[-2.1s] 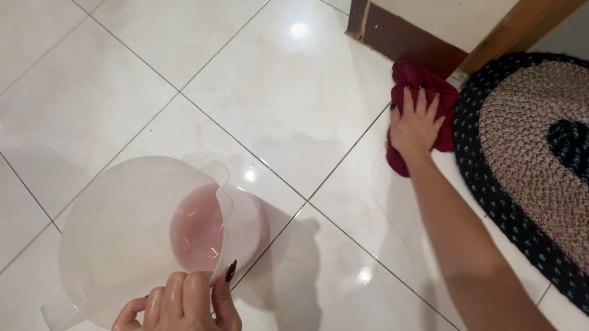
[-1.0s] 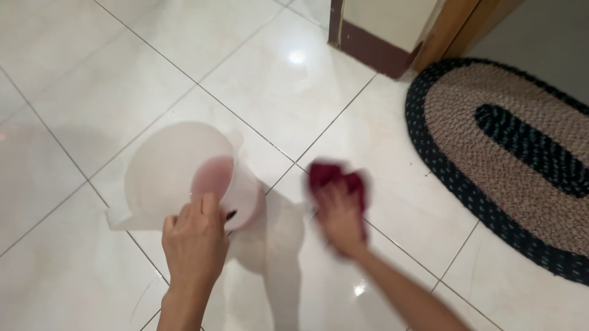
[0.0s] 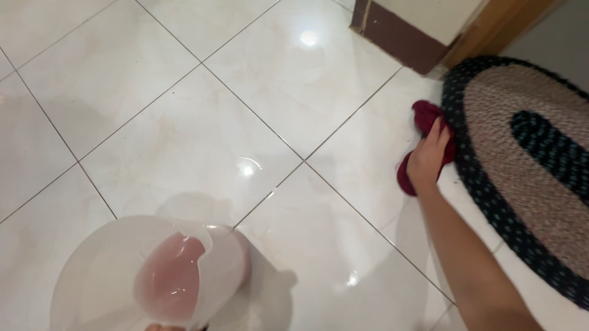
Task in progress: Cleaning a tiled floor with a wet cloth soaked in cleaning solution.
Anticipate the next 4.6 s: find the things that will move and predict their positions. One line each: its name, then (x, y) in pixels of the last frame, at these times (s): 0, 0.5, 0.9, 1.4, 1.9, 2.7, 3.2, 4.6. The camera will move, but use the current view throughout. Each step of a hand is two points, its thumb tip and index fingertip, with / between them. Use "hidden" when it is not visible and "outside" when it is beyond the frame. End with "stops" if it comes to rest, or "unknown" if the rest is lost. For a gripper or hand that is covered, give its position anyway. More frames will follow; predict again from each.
translucent plastic pitcher: (159, 273) (148, 261) (154, 254) (163, 276) (105, 285) (72, 303) stops
dark red cloth: (428, 145) (298, 146) (323, 156) (364, 234) (324, 240) outside outside outside
right hand: (422, 141)/(439, 116) (283, 161)/(277, 146) (317, 176)/(303, 163) (338, 269)/(341, 236) (321, 264)/(312, 248) outside outside/(250, 318) (280, 315)/(264, 296)

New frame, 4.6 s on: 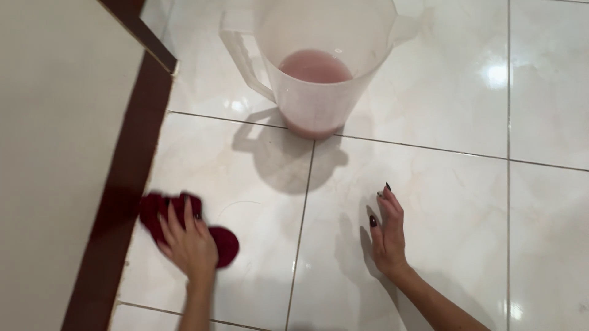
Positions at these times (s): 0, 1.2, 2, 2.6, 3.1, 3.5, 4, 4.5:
dark red cloth: (184, 228) (249, 212) (365, 327) outside outside outside (393, 305) (383, 312)
left hand: (200, 219)/(188, 200) (274, 205)/(266, 188) (257, 320)/(286, 303) (242, 316)/(263, 299) outside/(295, 320) outside/(388, 324) outside/(334, 303) outside/(299, 309)
right hand: (375, 220)/(380, 197) (437, 301)/(424, 261) (325, 313)/(341, 286) outside outside/(360, 310) outside/(419, 325) outside/(387, 325) outside

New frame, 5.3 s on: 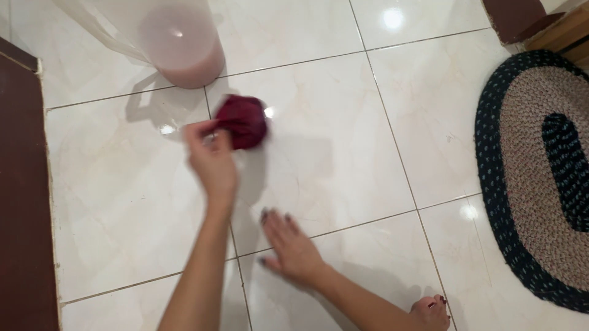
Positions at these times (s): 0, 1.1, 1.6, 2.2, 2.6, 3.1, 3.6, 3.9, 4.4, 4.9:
dark red cloth: (240, 121) (202, 162) (203, 161) (206, 157) (214, 160) (269, 167) (325, 140) (342, 144) (394, 193) (397, 189)
left hand: (222, 131)/(213, 123) (226, 194)/(205, 174) (239, 196)/(223, 175) (243, 188)/(228, 170) (249, 192)/(236, 174) (298, 201)/(289, 183) (348, 180)/(343, 159) (361, 188)/(359, 169) (390, 241)/(391, 224) (393, 241)/(394, 223)
right hand: (266, 259)/(269, 219) (275, 261)/(267, 225) (297, 185)/(305, 153) (288, 163)/(292, 131) (343, 223)/(322, 196) (349, 246)/(340, 215) (416, 166)/(439, 141) (435, 212)/(458, 188) (450, 279)/(472, 259) (452, 311)/(479, 292)

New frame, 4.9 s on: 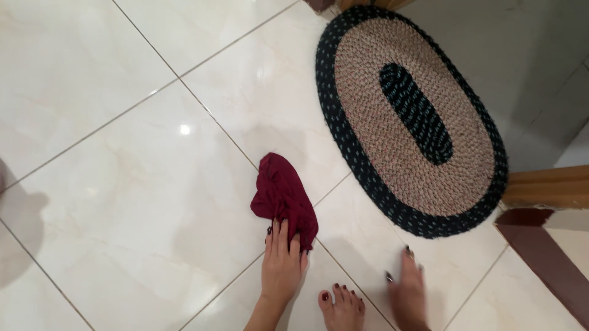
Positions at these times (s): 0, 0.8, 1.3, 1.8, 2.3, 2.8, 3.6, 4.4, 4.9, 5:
translucent plastic pitcher: outside outside outside outside outside (111, 173) (79, 196) stops
dark red cloth: (283, 202) (271, 203) (263, 206) (263, 206) (263, 206) (263, 206) (249, 182) (151, 99) (189, 205) (193, 206)
small clump of hair: hidden (335, 221) (327, 192) (99, 154) outside hidden hidden hidden hidden hidden
left hand: (304, 253)/(296, 235) (279, 254)/(272, 236) (249, 239)/(237, 221) outside outside (126, 250)/(132, 225) (244, 235)/(234, 219) unknown
right hand: (391, 279)/(403, 252) (347, 229)/(346, 205) (336, 196)/(336, 194) (116, 152)/(118, 148) outside (108, 137)/(109, 145) (255, 116)/(245, 103) (184, 116)/(148, 97) (145, 174)/(101, 144) (146, 178)/(109, 152)

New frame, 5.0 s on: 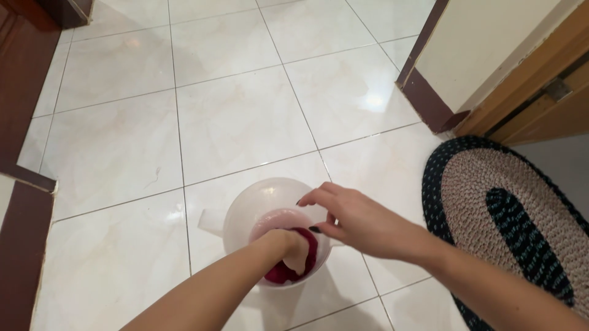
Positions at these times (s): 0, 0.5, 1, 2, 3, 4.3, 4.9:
dark red cloth: (291, 257) (286, 254) (295, 217) (301, 197) (313, 181) (296, 208) (294, 203)
left hand: (293, 264)/(294, 261) (301, 247)/(301, 238) (285, 214)/(280, 192) (302, 198)/(295, 197) (302, 194)/(302, 176) (287, 240)/(297, 192) (275, 208)/(274, 204)
right hand: (318, 228)/(299, 204) (314, 226)/(301, 202) (315, 220)/(298, 194) (294, 214)/(288, 188) (331, 180)/(335, 155) (293, 236)/(281, 222) (287, 219)/(290, 209)

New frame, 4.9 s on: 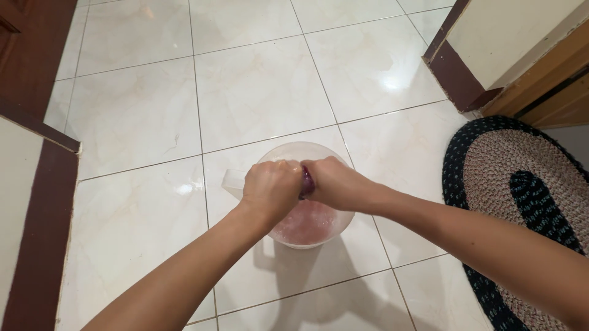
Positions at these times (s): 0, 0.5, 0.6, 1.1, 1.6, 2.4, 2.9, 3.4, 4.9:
dark red cloth: (305, 181) (297, 187) (294, 181) (269, 137) (279, 155) (215, 136) (208, 96) (232, 137) (200, 155)
left hand: (289, 183)/(288, 179) (294, 206)/(286, 209) (290, 205)/(282, 193) (273, 175)/(259, 144) (286, 166)/(273, 152) (197, 127)/(204, 130) (182, 85)/(192, 74) (224, 127)/(225, 127) (189, 146)/(194, 135)
right hand: (301, 193)/(303, 184) (305, 192)/(304, 184) (290, 191)/(293, 172) (323, 187)/(314, 186) (294, 181)/(286, 175) (301, 193)/(299, 191) (297, 171)/(288, 159) (297, 191)/(291, 185) (282, 195)/(263, 186)

